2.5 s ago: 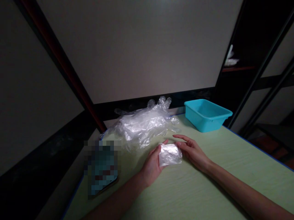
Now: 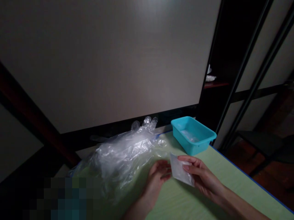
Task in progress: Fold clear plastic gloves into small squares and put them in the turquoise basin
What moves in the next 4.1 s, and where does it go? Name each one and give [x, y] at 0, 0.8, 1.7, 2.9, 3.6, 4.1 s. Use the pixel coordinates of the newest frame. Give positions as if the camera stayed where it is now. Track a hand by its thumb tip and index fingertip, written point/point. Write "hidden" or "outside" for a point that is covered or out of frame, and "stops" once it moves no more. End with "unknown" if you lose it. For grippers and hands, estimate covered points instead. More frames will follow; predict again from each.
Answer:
folded clear plastic glove: [181, 170] [214, 175] [202, 172] [188, 192] stops
turquoise plastic basin: [193, 135] [194, 135] [202, 198] [196, 193] stops
left hand: [168, 168]/[167, 164] [185, 137]/[181, 140] [171, 185]/[163, 185] [168, 180]/[162, 180] stops
right hand: [183, 168]/[179, 160] [217, 170]/[210, 162] [204, 171]/[192, 171] [196, 184]/[189, 192] [192, 179]/[185, 181] [189, 183]/[181, 183]

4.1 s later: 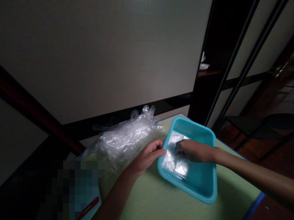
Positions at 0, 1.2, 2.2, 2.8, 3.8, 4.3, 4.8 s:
folded clear plastic glove: [182, 164] [183, 124] [183, 124] hidden hidden hidden hidden
turquoise plastic basin: [189, 159] [183, 123] stops
clear plastic glove: hidden hidden hidden [148, 142] [161, 154] [160, 159] [160, 167]
left hand: [167, 151]/[162, 153] [180, 123]/[176, 128] [174, 127]/[172, 131] [153, 176]/[151, 174] [154, 177]/[151, 168] [133, 163]/[132, 158] [149, 172]/[153, 164]
right hand: [183, 155]/[177, 156] [204, 118]/[200, 118] [208, 118]/[207, 116] [153, 155]/[146, 149] [163, 148]/[158, 137] [167, 149]/[162, 145] [161, 152]/[156, 151]

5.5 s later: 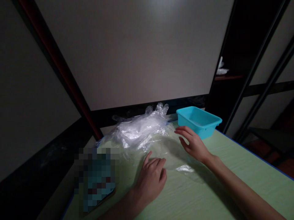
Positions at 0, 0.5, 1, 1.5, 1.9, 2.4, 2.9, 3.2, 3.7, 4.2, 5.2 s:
clear plastic glove: [173, 159] [175, 161] [182, 177] [183, 177] [182, 180] [181, 178] [181, 176] [183, 176] [182, 173] stops
left hand: [164, 169]/[169, 163] [169, 177]/[175, 168] [178, 193]/[183, 180] [177, 185]/[170, 163] [176, 188]/[172, 161] [167, 190]/[167, 158] [167, 194]/[167, 158] [173, 165]/[170, 148] [170, 168]/[164, 151] [167, 175]/[159, 152] [167, 175]/[159, 152]
right hand: [182, 138]/[173, 133] [167, 160]/[160, 150] [176, 162]/[164, 150] [165, 157]/[157, 150] [168, 158]/[163, 145] [169, 152]/[166, 141] [175, 144]/[172, 136] [173, 149]/[166, 140] [170, 152]/[165, 141] [174, 148]/[170, 139] [189, 157]/[183, 143]

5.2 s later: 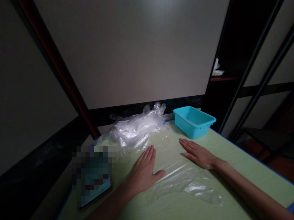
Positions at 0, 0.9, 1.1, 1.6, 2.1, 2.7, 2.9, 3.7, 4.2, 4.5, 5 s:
left hand: [163, 172]/[155, 150] [198, 155]/[186, 141] [191, 159]/[180, 144] [168, 171]/[160, 150] unknown
right hand: [184, 155]/[179, 142] [185, 154]/[179, 143] [185, 152]/[180, 141] [186, 152]/[182, 140] [185, 169]/[181, 149] [199, 187]/[193, 156] stops

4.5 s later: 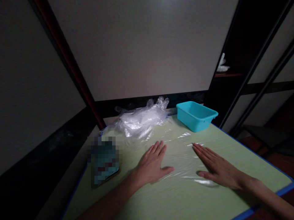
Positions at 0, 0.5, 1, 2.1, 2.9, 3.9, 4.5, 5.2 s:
clear plastic glove: [179, 161] [178, 161] [178, 161] [178, 161] [177, 160] [177, 161] [177, 156] [177, 153]
right hand: [199, 174]/[193, 148] [204, 164]/[199, 143] [169, 134]/[167, 131] [171, 133]/[167, 131] [185, 141]/[174, 134] [180, 142]/[176, 143] [186, 138]/[175, 135] [171, 154]/[166, 136]

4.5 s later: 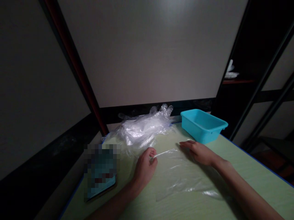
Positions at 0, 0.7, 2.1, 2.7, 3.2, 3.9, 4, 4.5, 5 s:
clear plastic glove: [181, 171] [181, 168] [184, 169] [178, 170] [175, 165] [177, 162] [177, 162] stops
left hand: [154, 159]/[157, 155] [163, 166]/[163, 149] [158, 169]/[161, 155] [178, 189]/[191, 176] [188, 198]/[199, 181] [195, 208]/[201, 180] [194, 208]/[201, 180] [193, 202]/[200, 187] [192, 200]/[201, 187]
right hand: [191, 151]/[179, 145] [173, 168]/[168, 147] [211, 183]/[203, 176] [211, 168]/[205, 173] [192, 156]/[183, 150] [191, 156]/[190, 155] [190, 158]/[189, 158] [187, 160]/[188, 160] [191, 152]/[191, 151]

